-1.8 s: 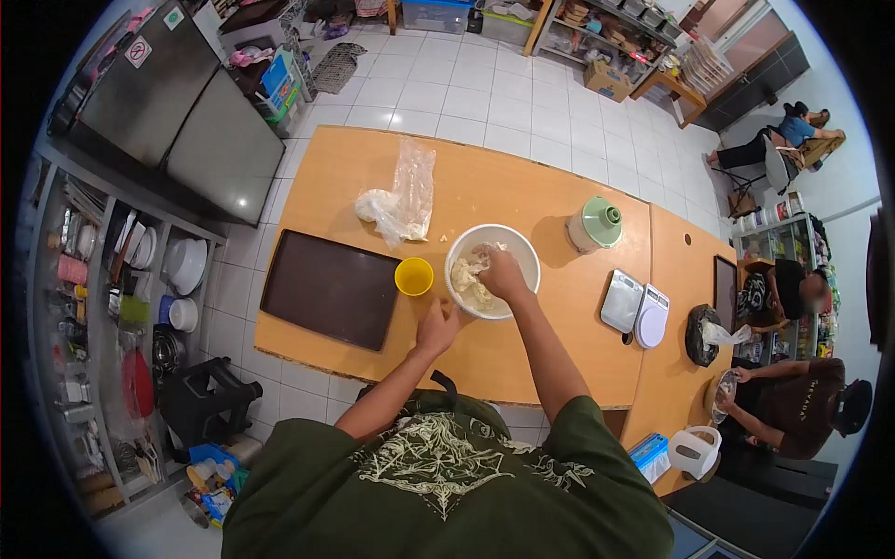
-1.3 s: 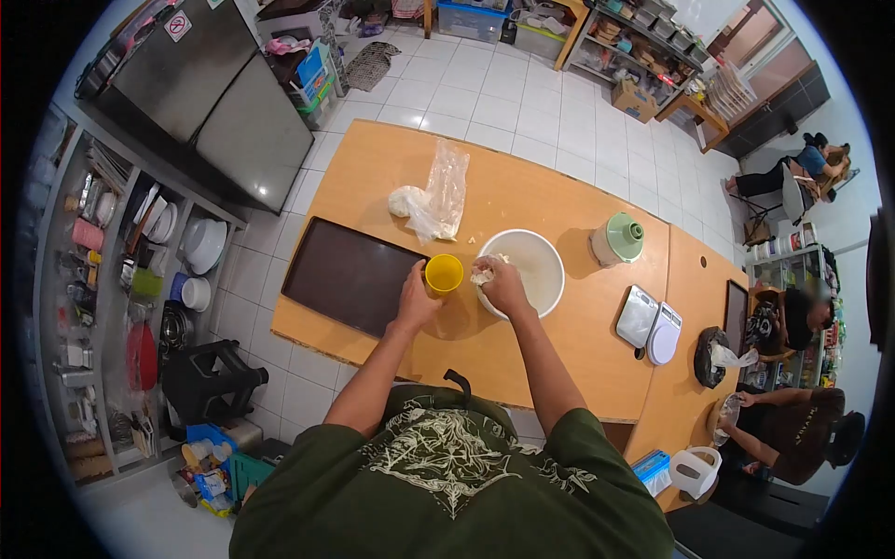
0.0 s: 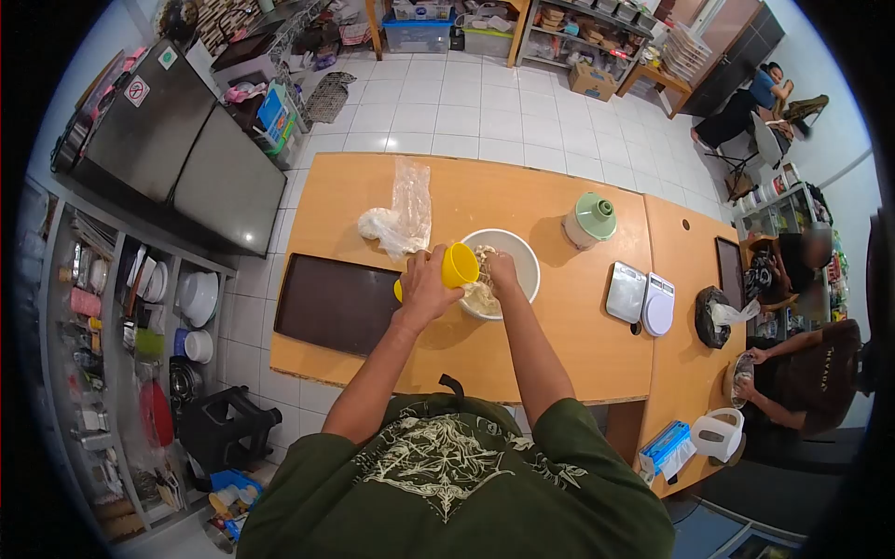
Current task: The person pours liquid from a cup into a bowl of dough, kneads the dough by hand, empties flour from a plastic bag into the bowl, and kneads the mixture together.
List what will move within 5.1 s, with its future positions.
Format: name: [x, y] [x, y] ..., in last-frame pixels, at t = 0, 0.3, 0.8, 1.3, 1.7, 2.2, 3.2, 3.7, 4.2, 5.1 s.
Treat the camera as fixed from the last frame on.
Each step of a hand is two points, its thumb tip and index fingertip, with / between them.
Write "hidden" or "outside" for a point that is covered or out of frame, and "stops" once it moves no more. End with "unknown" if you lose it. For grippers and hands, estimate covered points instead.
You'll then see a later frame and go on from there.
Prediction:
yellow plastic cup: [441, 271] [446, 273] [448, 269] [448, 265] [448, 264] [446, 263] [432, 262] [430, 282] stops
pale lump of dough: [480, 291] [483, 294] [483, 296] [482, 294] [483, 294] [481, 295] [471, 281] stops
left hand: [458, 287]/[446, 247] [463, 286]/[452, 249] [468, 282]/[462, 245] [469, 279]/[464, 242] [469, 277]/[465, 240] [468, 276]/[465, 240] [443, 275]/[424, 245] [443, 291]/[424, 271] [441, 298]/[423, 275] [471, 315]/[461, 317]
right hand: [484, 251]/[477, 246] [487, 252]/[482, 252] [486, 258]/[484, 260] [485, 256]/[483, 261] [486, 254]/[483, 257] [479, 261]/[480, 264] [464, 285]/[466, 261] [473, 286]/[476, 270] [479, 286]/[482, 259] [470, 283]/[476, 258]

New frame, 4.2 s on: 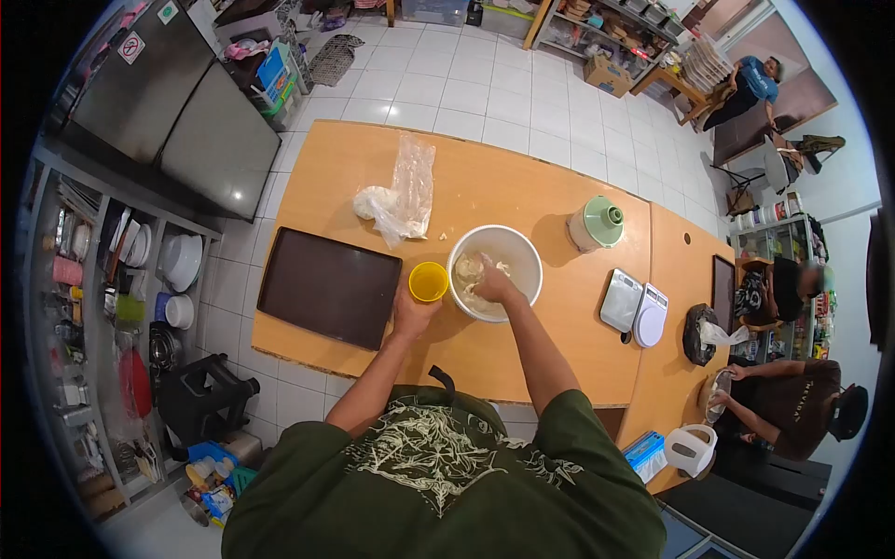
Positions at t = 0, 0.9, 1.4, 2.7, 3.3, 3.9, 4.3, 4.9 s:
pale lump of dough: [473, 278] [469, 272] [478, 279] [480, 288] [479, 279] [489, 288] [488, 286] [470, 282]
left hand: [438, 295]/[421, 269] [467, 314]/[456, 313] [468, 300]/[457, 297] [463, 299]/[450, 290] stops
right hand: [476, 281]/[482, 253] [468, 278]/[476, 252] [481, 289]/[492, 265] [485, 282]/[489, 270] [481, 282]/[485, 261] [504, 286]/[509, 279] [490, 305]/[496, 274] [465, 279]/[462, 280]

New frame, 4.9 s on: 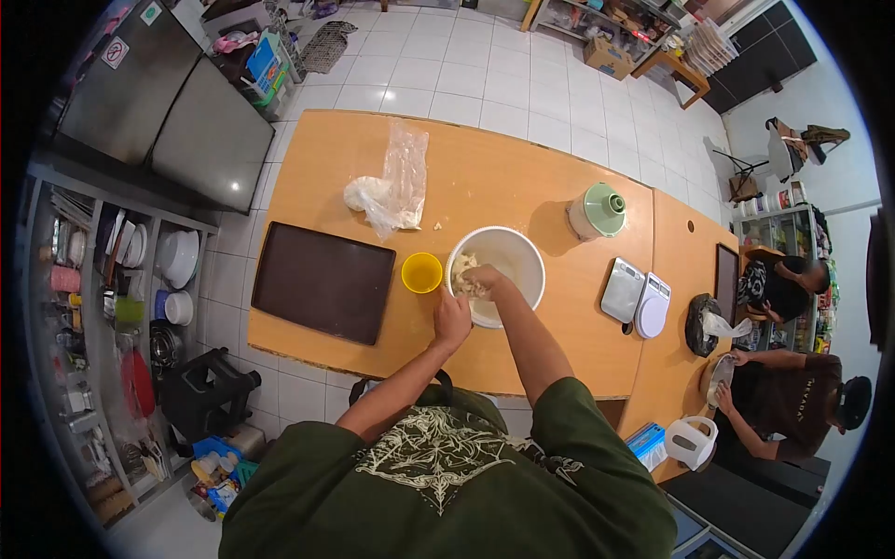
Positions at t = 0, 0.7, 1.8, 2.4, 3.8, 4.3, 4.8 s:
pale lump of dough: [466, 274] [484, 266] [463, 270] [477, 276] [465, 266] [472, 269] [471, 278]
right hand: [460, 271]/[457, 272] [498, 274]/[507, 255] [463, 259]/[467, 270] [486, 254]/[486, 248] [458, 272]/[464, 283] [477, 259]/[471, 265] [474, 271]/[475, 259]

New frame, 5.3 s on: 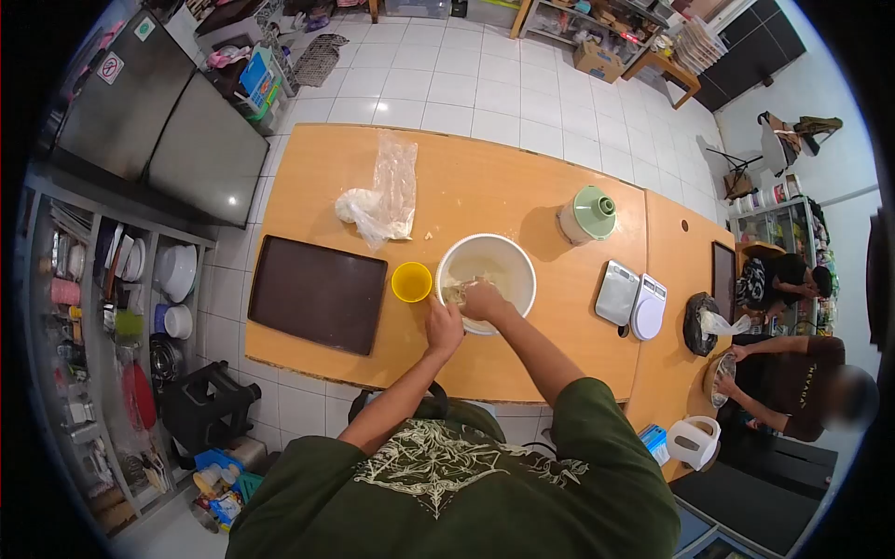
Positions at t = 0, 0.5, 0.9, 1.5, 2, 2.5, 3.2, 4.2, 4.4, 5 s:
pale lump of dough: [459, 293] [470, 284] [460, 281] [466, 284] [456, 277] [459, 279] [467, 283] [478, 290] [465, 281] [470, 289]
right hand: [458, 302]/[467, 292] [447, 291]/[449, 295] [456, 255]/[444, 265] [484, 266]/[489, 268] [443, 278]/[436, 290] [458, 258]/[448, 266] [477, 262]/[482, 265] [462, 259]/[460, 270] [477, 250]/[461, 252] [487, 288]/[494, 295]

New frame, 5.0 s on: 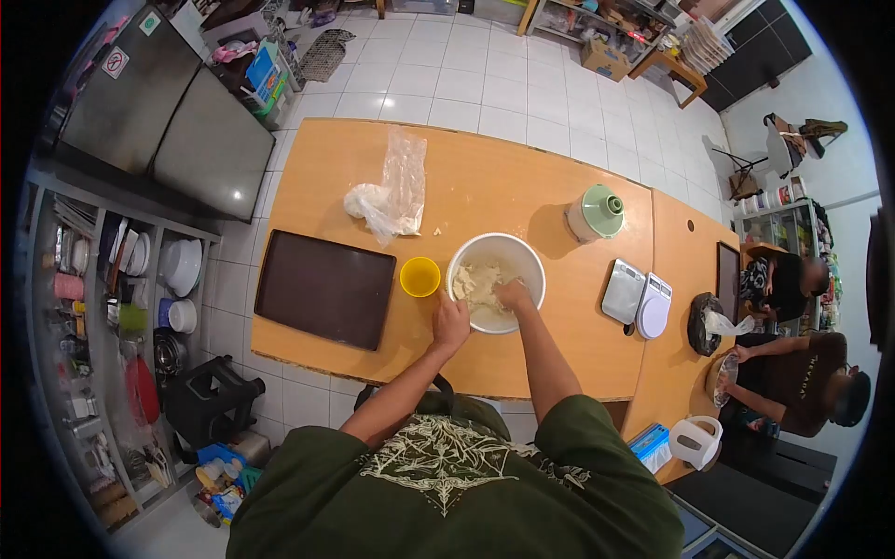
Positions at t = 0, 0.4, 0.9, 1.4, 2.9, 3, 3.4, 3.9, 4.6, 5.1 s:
pale lump of dough: [478, 285] [468, 283] [465, 278] [461, 275] [464, 271] [464, 271] [467, 281] [475, 278] [463, 287] [460, 283]
right hand: [495, 284]/[502, 291] [478, 261]/[466, 265] [481, 251]/[471, 258] [462, 247]/[458, 256] [453, 290]/[461, 292] [452, 285]/[457, 292] [458, 260]/[457, 275] [489, 254]/[491, 252] [462, 308]/[474, 305] [456, 269]/[459, 282]

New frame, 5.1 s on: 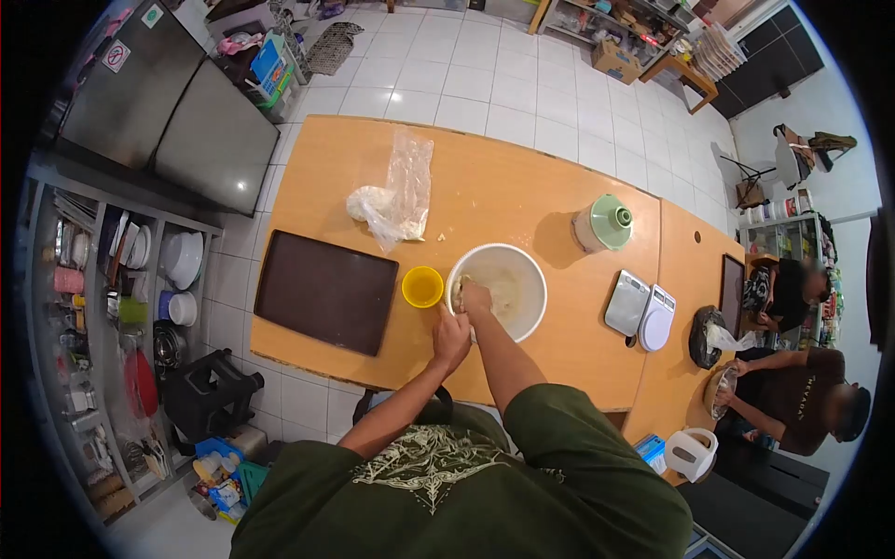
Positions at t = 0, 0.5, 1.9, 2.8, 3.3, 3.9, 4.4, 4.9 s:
pale lump of dough: [463, 291] [476, 294] [464, 289] [482, 293] [471, 299] [481, 306] [479, 305] [474, 311]
right hand: [459, 277]/[462, 289] [474, 283]/[482, 283] [474, 264]/[467, 278] [500, 269]/[505, 268] [464, 298]/[466, 297] [484, 286]/[487, 283] [476, 329]/[483, 318] [474, 322]/[491, 313]

